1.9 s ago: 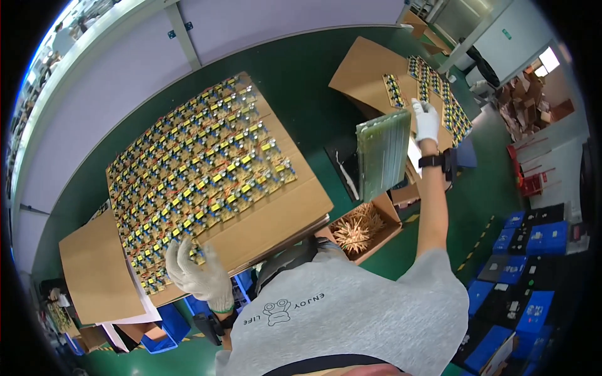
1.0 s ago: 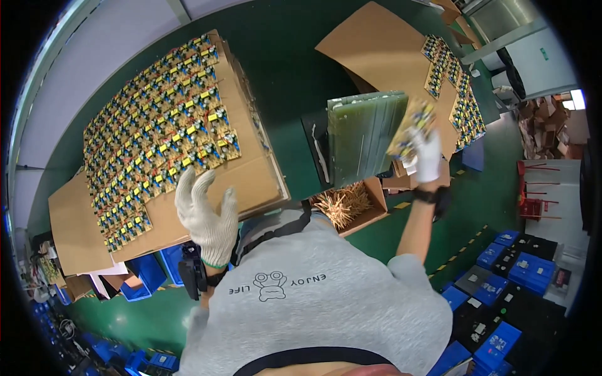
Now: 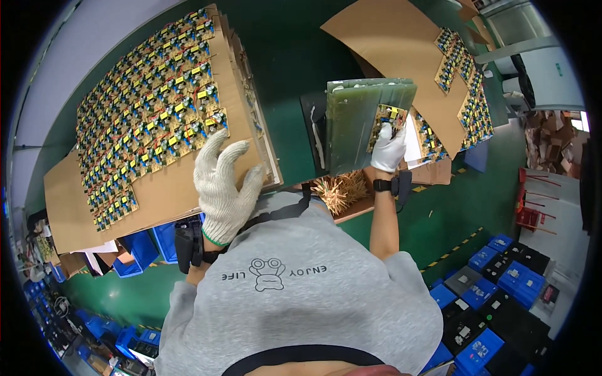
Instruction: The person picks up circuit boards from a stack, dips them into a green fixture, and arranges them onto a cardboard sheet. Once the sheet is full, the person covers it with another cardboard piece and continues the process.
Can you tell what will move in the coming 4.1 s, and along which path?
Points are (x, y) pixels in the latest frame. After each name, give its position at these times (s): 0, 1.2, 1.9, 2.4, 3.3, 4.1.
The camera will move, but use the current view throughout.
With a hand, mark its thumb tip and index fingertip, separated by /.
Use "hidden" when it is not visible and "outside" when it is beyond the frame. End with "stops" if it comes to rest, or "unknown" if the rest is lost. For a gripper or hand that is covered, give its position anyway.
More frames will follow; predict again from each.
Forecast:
yellow circuit board strip: (388, 127) (332, 123) (384, 121) (387, 126) (335, 156) (146, 239)
left hand: (253, 168)/(240, 143) (305, 142)/(311, 125) (323, 185)/(314, 153) (329, 186)/(323, 157) (324, 193)/(296, 140) (150, 237)/(121, 232)
right hand: (386, 122)/(393, 125) (332, 172)/(337, 162) (373, 128)/(383, 127) (394, 123)/(393, 122) (385, 135)/(357, 127) (154, 193)/(172, 187)

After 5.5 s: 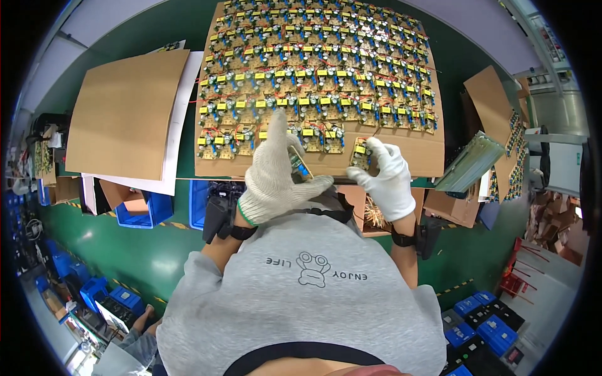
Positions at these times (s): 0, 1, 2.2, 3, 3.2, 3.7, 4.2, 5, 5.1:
yellow circuit board strip: (298, 164) (392, 166) (380, 144) (370, 143) stops
yellow circuit board strip: (512, 143) (512, 143) (512, 143) (512, 143) (509, 140) (508, 171) (484, 171) (489, 176) (491, 177)
left hand: (324, 180)/(279, 105) (386, 180)/(400, 116) (375, 156)/(369, 129) (411, 148)/(384, 108) (407, 147)/(391, 116) (429, 143)/(431, 113) (433, 156)/(443, 132) (465, 181)/(475, 154) (473, 184)/(472, 155)
right hand: (354, 168)/(376, 135) (405, 146)/(394, 149) (381, 160)/(389, 134) (506, 151)/(504, 163) (497, 136)/(500, 153) (499, 167)/(496, 165) (463, 168)/(470, 174) (466, 172)/(471, 173) (463, 178)/(471, 173)

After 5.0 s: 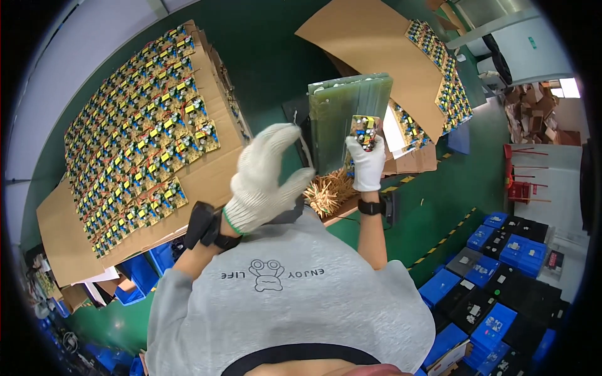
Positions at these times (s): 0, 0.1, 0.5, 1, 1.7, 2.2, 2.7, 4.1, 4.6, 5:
yellow circuit board strip: (363, 134) (350, 141) (297, 159) (193, 227) (149, 225) (162, 224) (187, 197) (236, 208) (226, 173) (216, 171)
left hand: (304, 172)/(292, 131) (321, 168)/(304, 129) (281, 155)/(273, 140) (232, 215)/(206, 195) (179, 222)/(157, 189) (205, 205)/(160, 149) (205, 201)/(196, 175) (255, 214)/(233, 156) (241, 179)/(224, 144) (230, 181)/(211, 152)
right hand: (347, 138)/(360, 133) (332, 154)/(350, 138) (347, 142)/(338, 144) (235, 156)/(238, 185) (206, 192)/(209, 162) (225, 152)/(216, 174) (233, 191)/(247, 147) (257, 175)/(258, 193) (242, 145)/(258, 138) (261, 136)/(269, 136)

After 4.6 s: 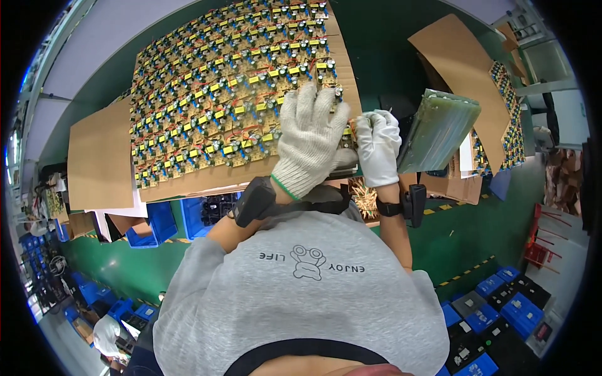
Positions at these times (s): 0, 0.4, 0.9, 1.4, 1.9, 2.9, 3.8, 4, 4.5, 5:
yellow circuit board strip: (345, 137) (337, 131) (321, 139) stops
large brown cardboard sheet: (472, 80) (472, 80) (472, 80) (472, 80) (472, 80) (450, 80) (467, 81) (470, 79) (496, 61) (393, 45)
left hand: (345, 150)/(346, 110) (335, 148)/(333, 113) (339, 156)/(325, 109) (308, 164)/(273, 129) (237, 155)/(200, 135) (218, 1)/outside (431, 37)/(417, 30) (442, 28)/(431, 23) outside (162, 42)/(164, 43)
right hand: (356, 118)/(366, 118) (371, 117)/(373, 120) (361, 112)/(371, 108) (368, 109)/(372, 107) (347, 141)/(362, 114) (500, 152)/(501, 158) (501, 138)/(498, 139) (504, 136)/(504, 140) (539, 127)/(538, 128) (534, 120)/(529, 113)

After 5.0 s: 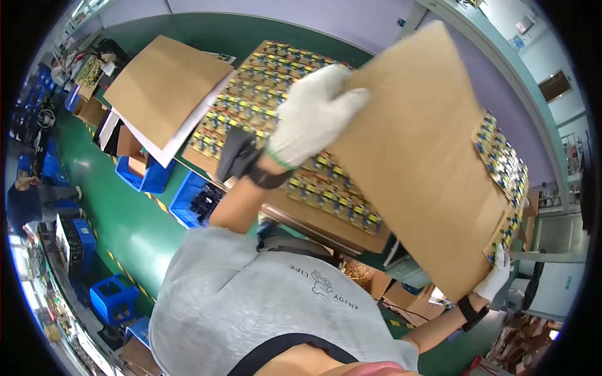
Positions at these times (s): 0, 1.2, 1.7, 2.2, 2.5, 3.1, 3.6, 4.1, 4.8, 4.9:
large brown cardboard sheet: (428, 164) (380, 186) (362, 152) (364, 150) (355, 152) stops
small square circuit board: hidden hidden hidden hidden hidden outside (310, 33) (298, 16) (293, 10) (293, 10)
yellow circuit board strip: (434, 94) (434, 94) (434, 94) (434, 94) (434, 94) (434, 94) (434, 94) (434, 94) (405, 90) (387, 98)
left hand: (365, 96)/(353, 90) (219, 135)/(243, 107) (289, 104)/(274, 85) (369, 64)/(352, 32) (362, 64)/(337, 29) (319, 70)/(284, 47) (299, 62)/(275, 55) (299, 62)/(275, 52) (297, 58)/(274, 49) (290, 58)/(268, 49)
right hand: (501, 247)/(501, 246) (489, 252)/(508, 258) (395, 162)/(421, 143) (383, 173)/(413, 154) (390, 170)/(424, 152) (357, 41)/(374, 19) (317, 62)/(344, 36) (307, 40)/(323, 17) (389, 72)/(414, 82) (370, 80)/(405, 93)

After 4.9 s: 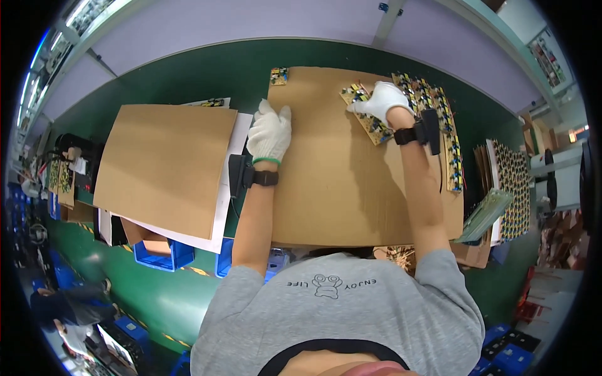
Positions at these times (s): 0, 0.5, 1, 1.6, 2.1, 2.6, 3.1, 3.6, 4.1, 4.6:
yellow circuit board strip: (367, 114) (429, 168) (480, 229) (481, 224) (492, 209) (489, 212) (481, 228) (478, 237) (483, 216) (486, 214)
left hand: (288, 109)/(264, 105) (268, 101)/(241, 90) (266, 127)/(251, 120) (303, 173)/(275, 159) (395, 185)/(385, 171) (426, 191)/(427, 178) (482, 239)/(484, 219) (466, 243)/(475, 230) (475, 235)/(487, 207) (471, 230)/(482, 205)
right hand: (352, 106)/(375, 101) (422, 173)/(424, 159) (484, 222)/(485, 226) (481, 224)/(481, 224) (491, 213)/(492, 215) (493, 203)/(493, 206) (499, 223)/(491, 216) (472, 244)/(483, 236) (479, 222)/(483, 224) (481, 215)/(483, 219)

